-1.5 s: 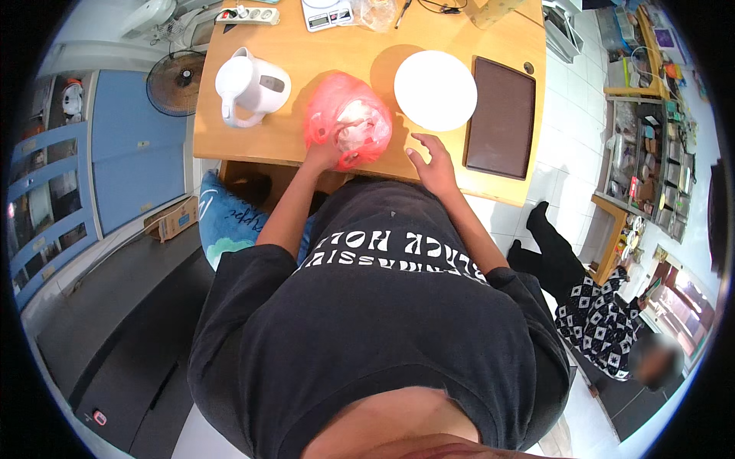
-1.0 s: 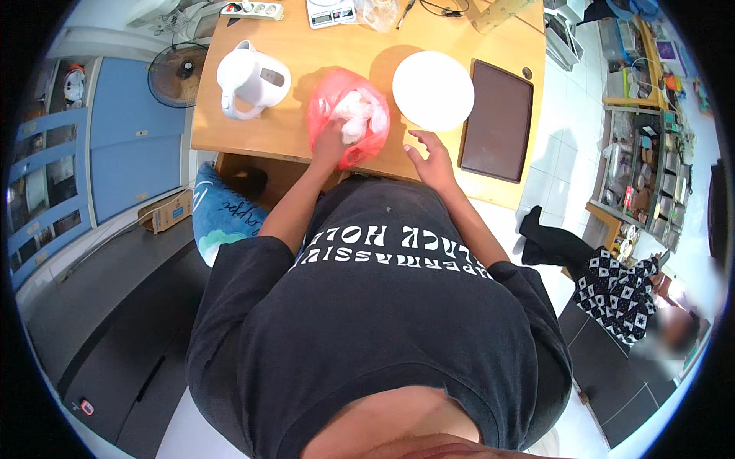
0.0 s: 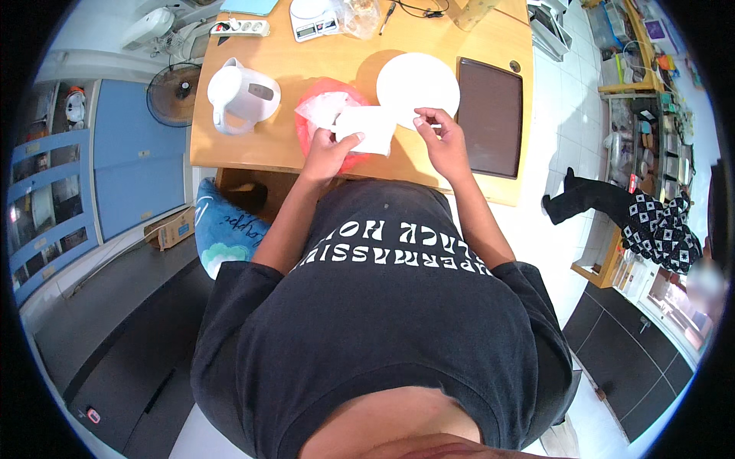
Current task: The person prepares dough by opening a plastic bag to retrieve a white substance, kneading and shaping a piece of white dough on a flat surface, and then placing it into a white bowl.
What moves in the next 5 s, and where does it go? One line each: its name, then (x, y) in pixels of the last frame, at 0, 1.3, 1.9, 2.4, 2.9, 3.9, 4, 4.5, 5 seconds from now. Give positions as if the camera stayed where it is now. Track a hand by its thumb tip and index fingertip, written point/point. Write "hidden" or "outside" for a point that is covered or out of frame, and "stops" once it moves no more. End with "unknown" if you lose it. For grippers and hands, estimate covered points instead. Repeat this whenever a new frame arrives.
clear plastic bag of white powder: (364, 127) (411, 156) (411, 166) (416, 185) (413, 183) (435, 189) stops
left hand: (358, 135)/(351, 115) (411, 163)/(403, 143) (410, 175)/(400, 155) (400, 174)/(402, 159) (394, 171)/(395, 158) (434, 186)/(435, 180) stops
right hand: (416, 123)/(415, 114) (443, 158)/(443, 154) (447, 166)/(444, 164) (447, 190)/(451, 190) (443, 186)/(445, 184) (452, 189)/(453, 189) stops

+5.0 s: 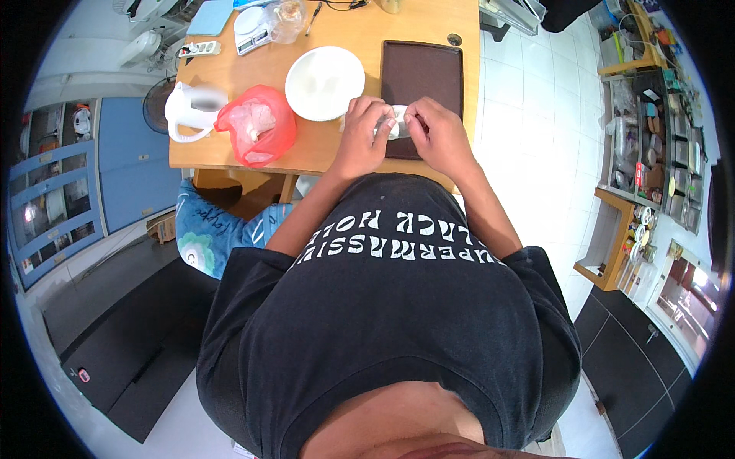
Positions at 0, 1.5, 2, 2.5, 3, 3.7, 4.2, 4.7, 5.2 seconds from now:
clear plastic bag of white powder: (395, 122) (352, 142) (356, 143) (358, 148) (365, 147) (375, 143) stops
left hand: (390, 123)/(390, 116) (347, 148)/(346, 132) (361, 146)/(361, 138) (361, 152)/(362, 143) (358, 157)/(362, 139) (365, 157)/(374, 141) (364, 156)/(370, 137) stops
right hand: (411, 121)/(413, 119) (368, 137)/(371, 137) (369, 144)/(371, 141) (374, 153)/(373, 148) (387, 148)/(385, 142) (398, 145)/(399, 140) (384, 141)/(388, 138) (388, 143)/(392, 141) (384, 147)/(391, 144)

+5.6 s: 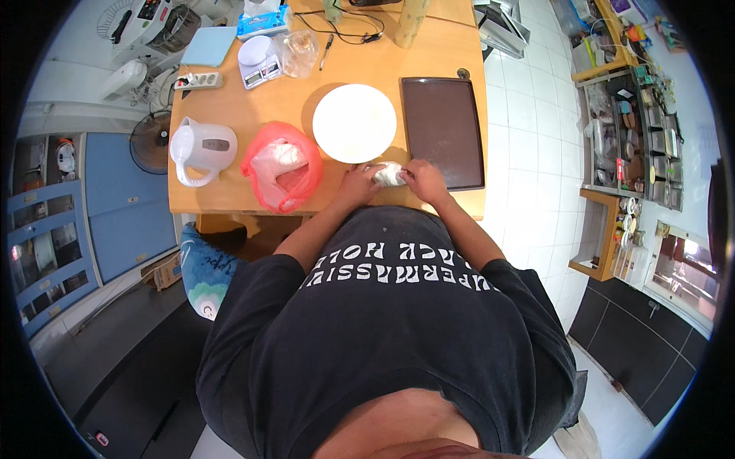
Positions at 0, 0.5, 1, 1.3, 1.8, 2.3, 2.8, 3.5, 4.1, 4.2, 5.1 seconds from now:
left hand: (380, 187)/(383, 168) (380, 188)/(382, 167) (381, 186)/(383, 167) (389, 186)/(392, 166) (399, 177)/(399, 169) (392, 182)/(390, 178) (393, 180)/(391, 177) (393, 178)/(394, 173) (385, 183)/(384, 178) (380, 180)/(379, 174) (380, 152)/(381, 146)
right hand: (405, 174)/(407, 172) (407, 170)/(409, 169) (411, 169)/(412, 168) (415, 171)/(415, 167) (409, 175)/(411, 174) (407, 181)/(407, 179) (401, 179)/(402, 177) (404, 177)/(405, 175) (398, 180)/(397, 178) (395, 178)/(394, 176) (401, 154)/(398, 148)

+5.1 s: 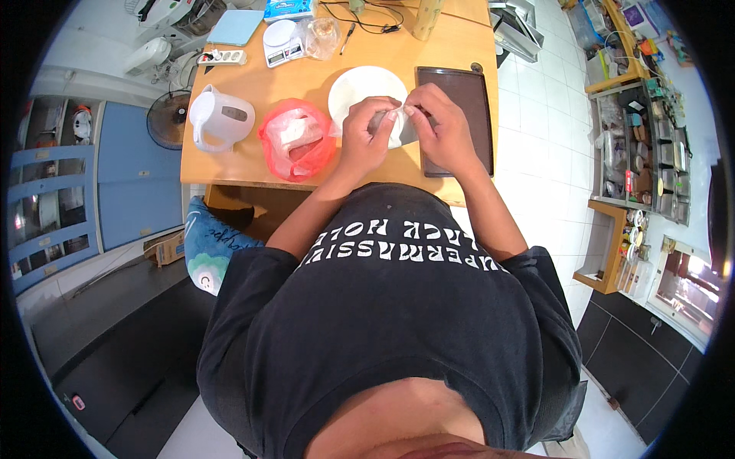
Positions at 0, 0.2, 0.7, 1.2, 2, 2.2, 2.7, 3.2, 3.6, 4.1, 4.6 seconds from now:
clear plastic bag of white powder: (394, 129) (410, 132) (440, 145) (446, 163) (452, 172) (456, 172) (453, 169) (455, 160) (458, 156) (454, 161) (460, 169)
left hand: (391, 116)/(392, 111) (406, 116)/(407, 113) (431, 123)/(432, 119) (439, 138)/(440, 136) (448, 141)/(446, 138) (453, 142)/(450, 138) (453, 142)/(449, 139) (460, 141)/(455, 137) (459, 140)/(456, 137) (452, 149)/(450, 148) (458, 154)/(456, 152)
right hand: (410, 114)/(408, 109) (428, 116)/(428, 113) (458, 126)/(460, 114) (460, 141)/(463, 135) (460, 144)/(470, 140) (464, 141)/(473, 139) (466, 132)/(467, 134) (468, 128)/(471, 130) (470, 121)/(470, 125) (472, 145)/(473, 140) (474, 150)/(475, 149)

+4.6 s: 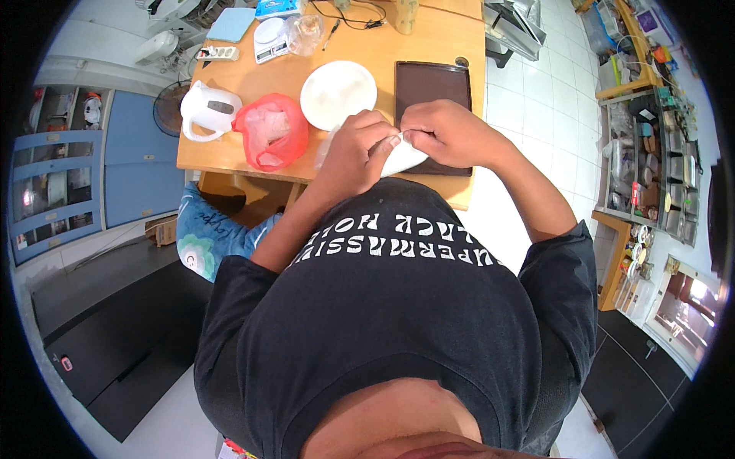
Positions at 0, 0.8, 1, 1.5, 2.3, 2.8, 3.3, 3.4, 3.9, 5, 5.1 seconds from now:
clear plastic bag of white powder: (397, 158) (409, 172) (411, 169) (385, 160) (391, 167) (400, 186) (382, 181) (376, 172) (354, 149) (333, 131) (331, 126)
left hand: (395, 143)/(394, 141) (406, 143)/(401, 145) (407, 145)/(401, 143) (381, 134)/(375, 138) (387, 142)/(382, 143) (400, 162)/(389, 163) (367, 171)/(368, 166) (358, 159)/(361, 153) (334, 134)/(338, 138) (325, 107)/(328, 117) (330, 99)/(332, 111)
right hand: (413, 138)/(416, 138) (419, 126)/(420, 135) (419, 121)/(417, 134) (399, 138)/(404, 135) (403, 139)/(414, 135) (416, 141)/(425, 144) (496, 88)/(493, 97) (463, 98)/(457, 102) (394, 135)/(397, 138) (395, 154)/(402, 148) (388, 139)/(393, 137)

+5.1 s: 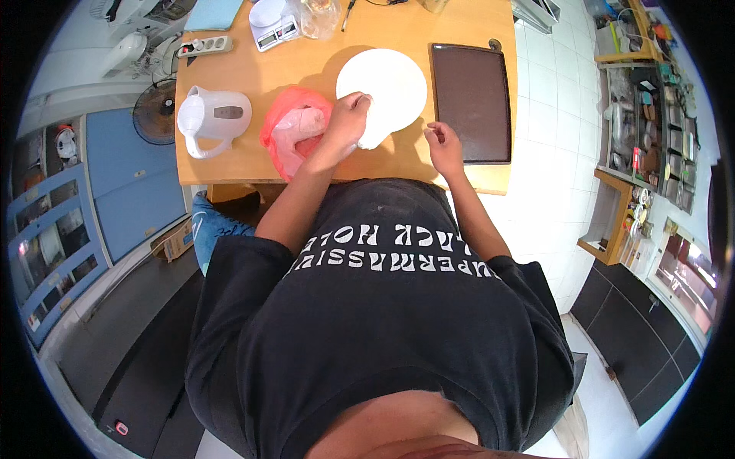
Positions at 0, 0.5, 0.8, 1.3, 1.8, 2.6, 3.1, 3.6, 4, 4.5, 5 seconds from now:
clear plastic bag of white powder: (374, 127) (376, 124) (379, 127) (381, 129) (382, 131) (387, 135) stops
left hand: (370, 97)/(374, 110) (383, 98)/(383, 106) (382, 108)/(377, 113) (382, 110)/(378, 115) (385, 109)/(385, 119) (392, 114)/(394, 122) (393, 113)/(393, 120) (394, 115)/(395, 121) (393, 116)/(394, 120) (389, 117)/(385, 122) (378, 105)/(376, 108)
right hand: (427, 131)/(429, 127) (381, 123)/(380, 120) (387, 119)/(382, 123) (388, 110)/(384, 119) (389, 112)/(386, 123) (399, 115)/(394, 129) (400, 114)/(396, 127) (402, 118)/(397, 127) (402, 117)/(397, 126) (404, 119)/(405, 126) (404, 110)/(403, 127)

